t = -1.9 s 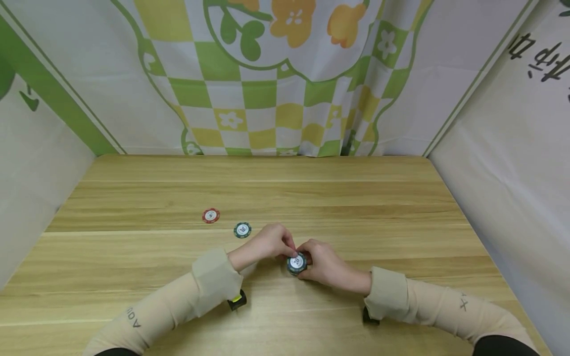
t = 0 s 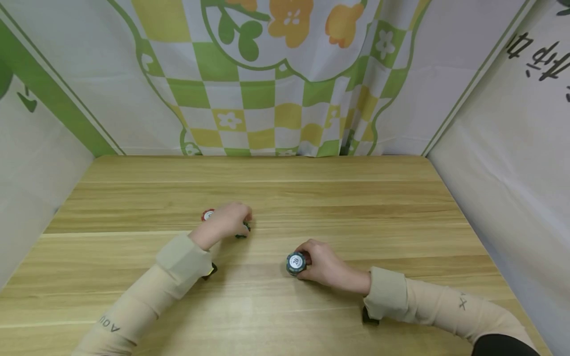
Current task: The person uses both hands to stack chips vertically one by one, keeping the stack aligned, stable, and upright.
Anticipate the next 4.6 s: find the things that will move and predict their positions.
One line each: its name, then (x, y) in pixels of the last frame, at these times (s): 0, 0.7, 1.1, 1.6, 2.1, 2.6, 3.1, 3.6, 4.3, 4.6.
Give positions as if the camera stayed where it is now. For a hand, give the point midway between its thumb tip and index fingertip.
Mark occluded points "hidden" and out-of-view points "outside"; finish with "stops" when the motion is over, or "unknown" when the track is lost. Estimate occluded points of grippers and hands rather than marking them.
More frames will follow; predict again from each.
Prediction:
green poker chip: (244, 229) (244, 230) (246, 231) (247, 233) (254, 238) (269, 246) (280, 250) (287, 255) (293, 259) (295, 260)
left hand: (243, 226) (240, 230) (240, 230) (241, 223) (250, 228) (262, 236) (273, 241) (279, 245) (284, 250) (286, 251)

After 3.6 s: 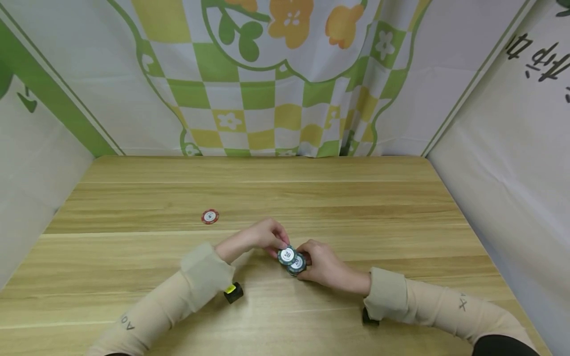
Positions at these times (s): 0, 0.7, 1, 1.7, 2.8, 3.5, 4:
left hand: (279, 245) (284, 250) (286, 251) (287, 252) (268, 230) (236, 210) (218, 206)

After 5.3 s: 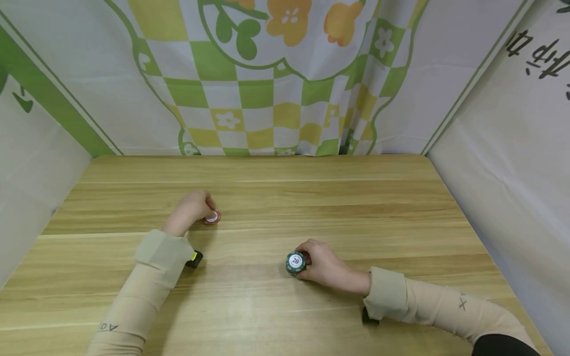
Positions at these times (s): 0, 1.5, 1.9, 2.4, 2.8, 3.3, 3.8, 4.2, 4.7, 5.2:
red poker chip: (211, 217) (252, 235) (262, 243) (274, 251) (283, 254) (292, 257) (293, 259) stops
left hand: (209, 212) (248, 226) (258, 233) (269, 241) (277, 243) (283, 246) (285, 251) stops

